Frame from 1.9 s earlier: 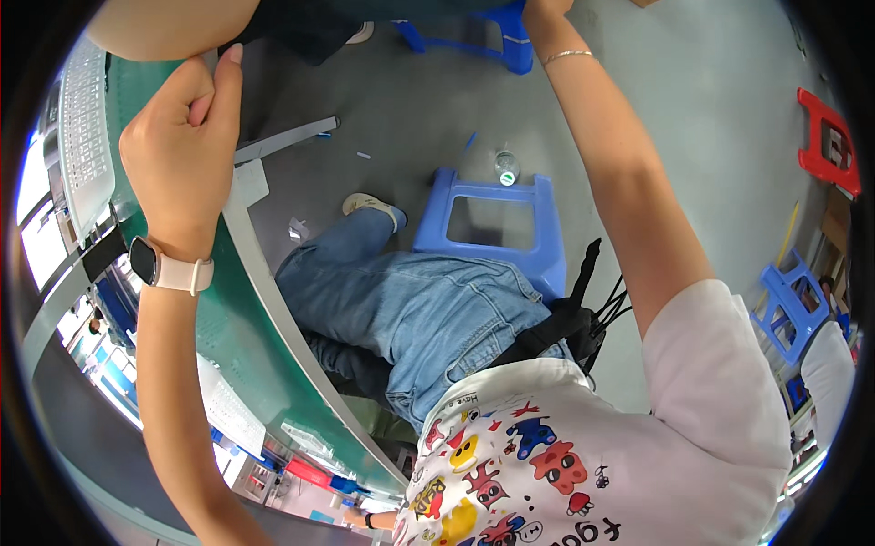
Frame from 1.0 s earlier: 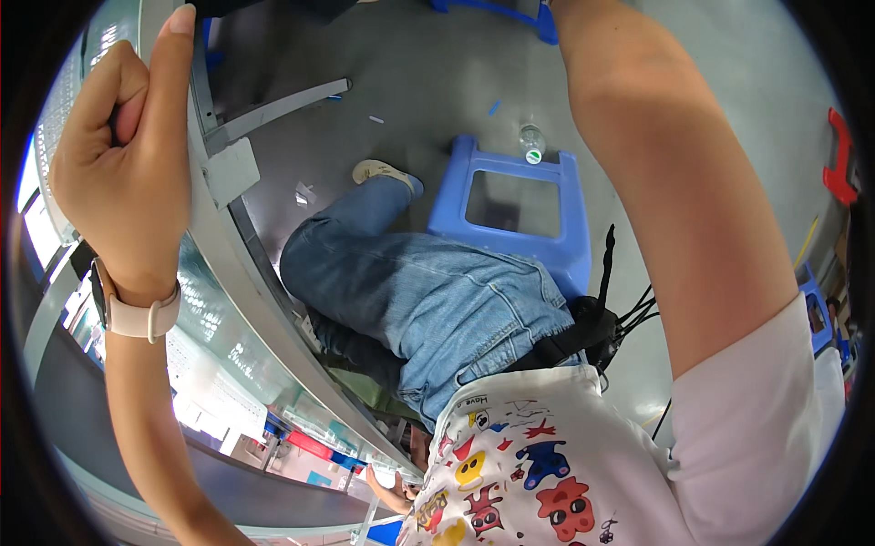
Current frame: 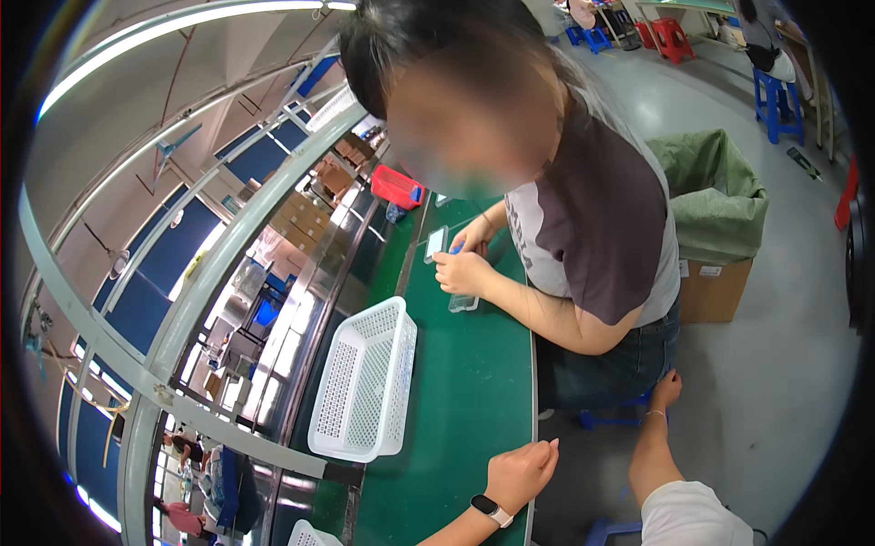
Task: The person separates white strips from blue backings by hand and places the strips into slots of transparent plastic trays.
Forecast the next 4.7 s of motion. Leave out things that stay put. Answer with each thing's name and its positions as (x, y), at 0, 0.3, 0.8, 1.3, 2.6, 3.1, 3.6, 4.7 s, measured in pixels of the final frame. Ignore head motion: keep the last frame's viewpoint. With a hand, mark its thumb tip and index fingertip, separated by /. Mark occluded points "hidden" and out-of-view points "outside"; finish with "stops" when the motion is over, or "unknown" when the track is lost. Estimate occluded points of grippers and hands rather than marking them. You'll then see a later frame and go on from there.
left hand: (557, 443)/(538, 465) (551, 407)/(537, 428) (550, 422)/(523, 445) (534, 425)/(507, 446) (525, 418)/(506, 432) (529, 420)/(517, 429) stops
right hand: (674, 367)/(673, 372) (663, 384)/(660, 385) (562, 533)/(573, 532) outside/(603, 545) (593, 534)/(598, 540) (597, 532)/(600, 538) (599, 532)/(604, 538) outside

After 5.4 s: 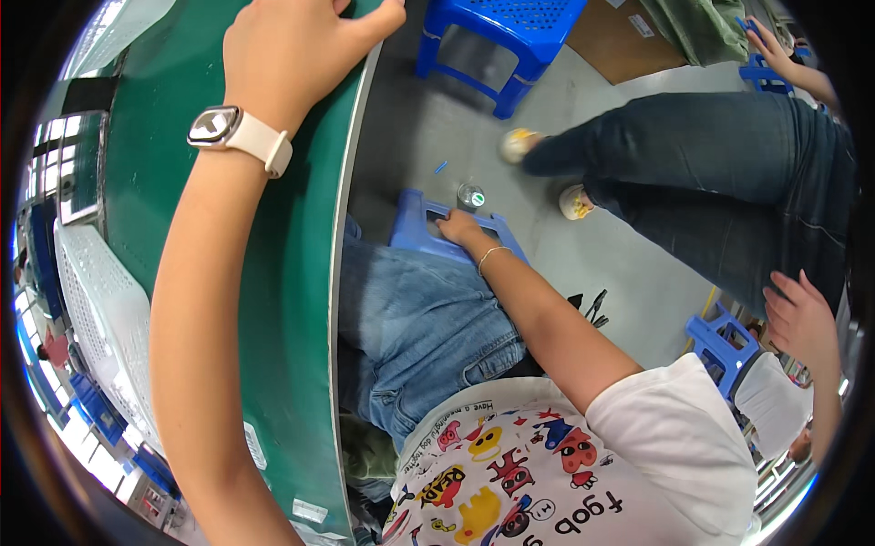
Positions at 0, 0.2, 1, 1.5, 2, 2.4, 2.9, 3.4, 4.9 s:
blue-backed strip: (440, 168) (440, 168) hidden hidden hidden hidden hidden (537, 132) (439, 232)
left hand: (398, 3)/(308, 25) outside outside outside outside outside outside (209, 43)/(219, 148) (291, 493)/(294, 483)
right hand: (430, 222)/(442, 218) (431, 222)/(439, 209) (420, 222)/(421, 210) (395, 204)/(395, 198) (374, 218)/(374, 211) (394, 170)/(398, 166) (472, 141)/(460, 139) (555, 122)/(547, 110) (373, 526)/(325, 517)

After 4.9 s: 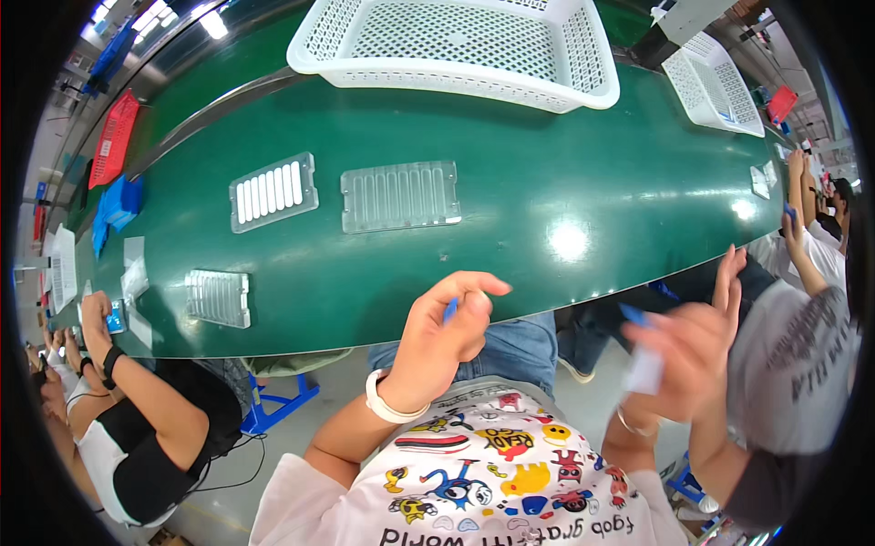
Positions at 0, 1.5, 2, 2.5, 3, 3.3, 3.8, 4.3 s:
transparent slotted plastic tray: (399, 197) (399, 197) (458, 217) (461, 193) stops
bunch of blue and white strips: (450, 310) (360, 271) (383, 242) (435, 266) (355, 234) (413, 256) (433, 273) (440, 262)
blue-backed strip: (634, 315) (489, 173) hidden hidden hidden hidden hidden hidden
left hand: (464, 293)/(486, 294) (395, 247)/(390, 247) (378, 248)/(384, 230) (424, 276)/(440, 248) (388, 230)/(400, 198) (422, 245)/(436, 203) (459, 251)/(458, 201) (448, 242)/(460, 207)
right hand: (660, 363)/(680, 334) (510, 193)/(501, 179) (510, 256)/(511, 205) (500, 235)/(489, 185) (497, 175)/(497, 158) (499, 182)/(499, 154) (484, 233)/(453, 221) (511, 213)/(497, 195)

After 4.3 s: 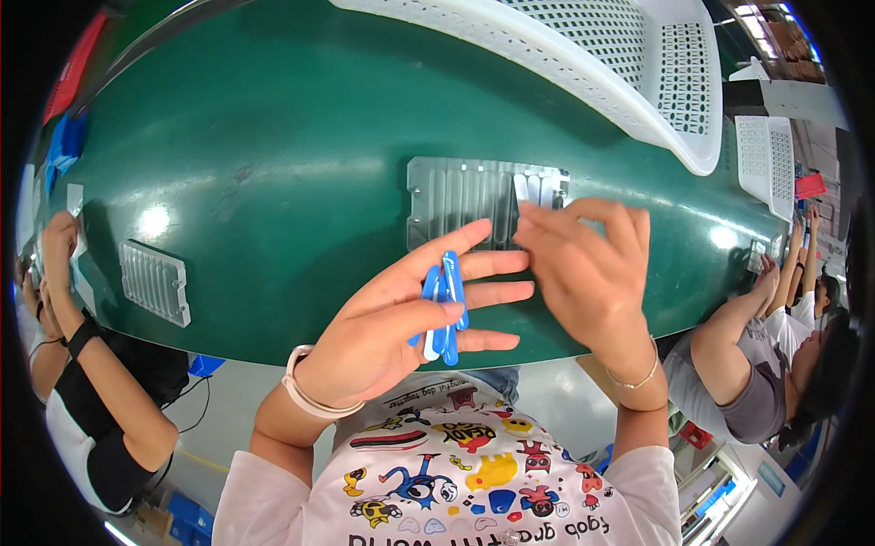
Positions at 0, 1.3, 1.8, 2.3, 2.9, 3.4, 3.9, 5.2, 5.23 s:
bunch of blue and white strips: (443, 308) (443, 324) (464, 370) (439, 339) (432, 341) (443, 387) (403, 310) (431, 267) (443, 264)
left hand: (463, 298)/(481, 224) (469, 334)/(468, 216) (496, 372)/(504, 246) (406, 278)/(470, 232) (377, 295)/(469, 228) (396, 245)/(516, 272) (374, 270)/(443, 227) (434, 250)/(429, 157) (445, 250)/(439, 156)
right hand: (543, 248)/(537, 228) (515, 176)/(521, 151) (524, 353)/(513, 336) (521, 162)/(527, 152) (503, 180)/(509, 152) (496, 330)/(469, 329) (492, 181)/(487, 154) (543, 265)/(572, 182) (555, 259)/(584, 184)

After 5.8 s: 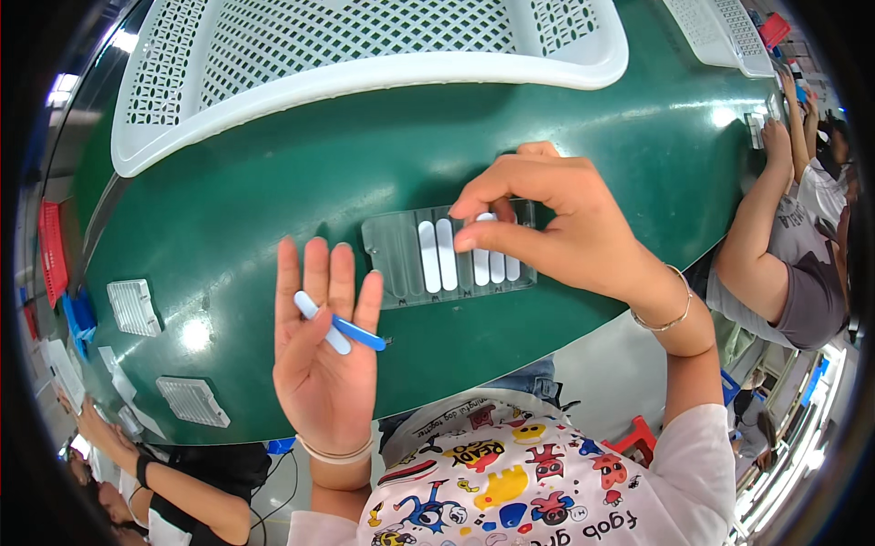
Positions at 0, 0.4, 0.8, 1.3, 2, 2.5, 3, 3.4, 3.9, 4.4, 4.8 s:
transparent slotted plastic tray: (448, 254) (448, 254) (448, 254) (448, 254) (448, 254) (448, 254) (448, 254) (448, 254) (448, 254) (450, 252) (218, 275)
bunch of blue and white strips: (335, 326) (339, 312) (334, 315) (345, 334) (362, 332) (357, 318) (362, 312) hidden hidden hidden hidden
left hand: (323, 320)/(290, 241) (327, 304)/(290, 225) (313, 307)/(283, 233) (327, 328)/(290, 243) (319, 303)/(396, 258) (359, 321)/(347, 261) (351, 316)/(318, 252) (365, 311)/(343, 258) (406, 320)/(394, 258) (437, 324)/(420, 224) (168, 319)/(133, 299)
right hand: (471, 233)/(477, 211) (445, 253)/(455, 230) (485, 311)/(500, 248) (474, 306)/(478, 238) (482, 367)/(459, 393) (447, 215)/(443, 198) (423, 218)/(393, 183) (409, 250)/(401, 234) (407, 207)/(419, 176) (513, 264)/(501, 183) (303, 254)/(269, 179)

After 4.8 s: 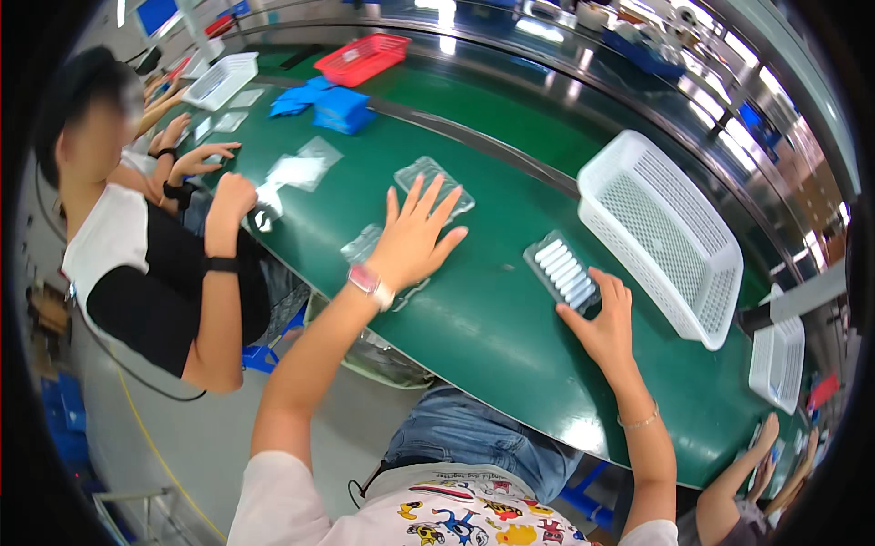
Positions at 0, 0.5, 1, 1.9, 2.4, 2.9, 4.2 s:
transparent slotted plastic tray: (562, 272) (475, 170) (346, 155) (346, 155) (346, 155) (346, 155) hidden
transparent slotted plastic tray: (376, 262) (376, 262) (408, 297) (557, 298) stops
transparent slotted plastic tray: (433, 188) (460, 264) (470, 277) (624, 356) stops
left hand: (460, 231)/(459, 193) (485, 314)/(477, 257) (437, 342)/(427, 266) (778, 325)/(708, 140) unknown
right hand: (565, 310)/(595, 273) (485, 199)/(509, 167) (452, 268)/(463, 226) (787, 428)/(817, 381) unknown

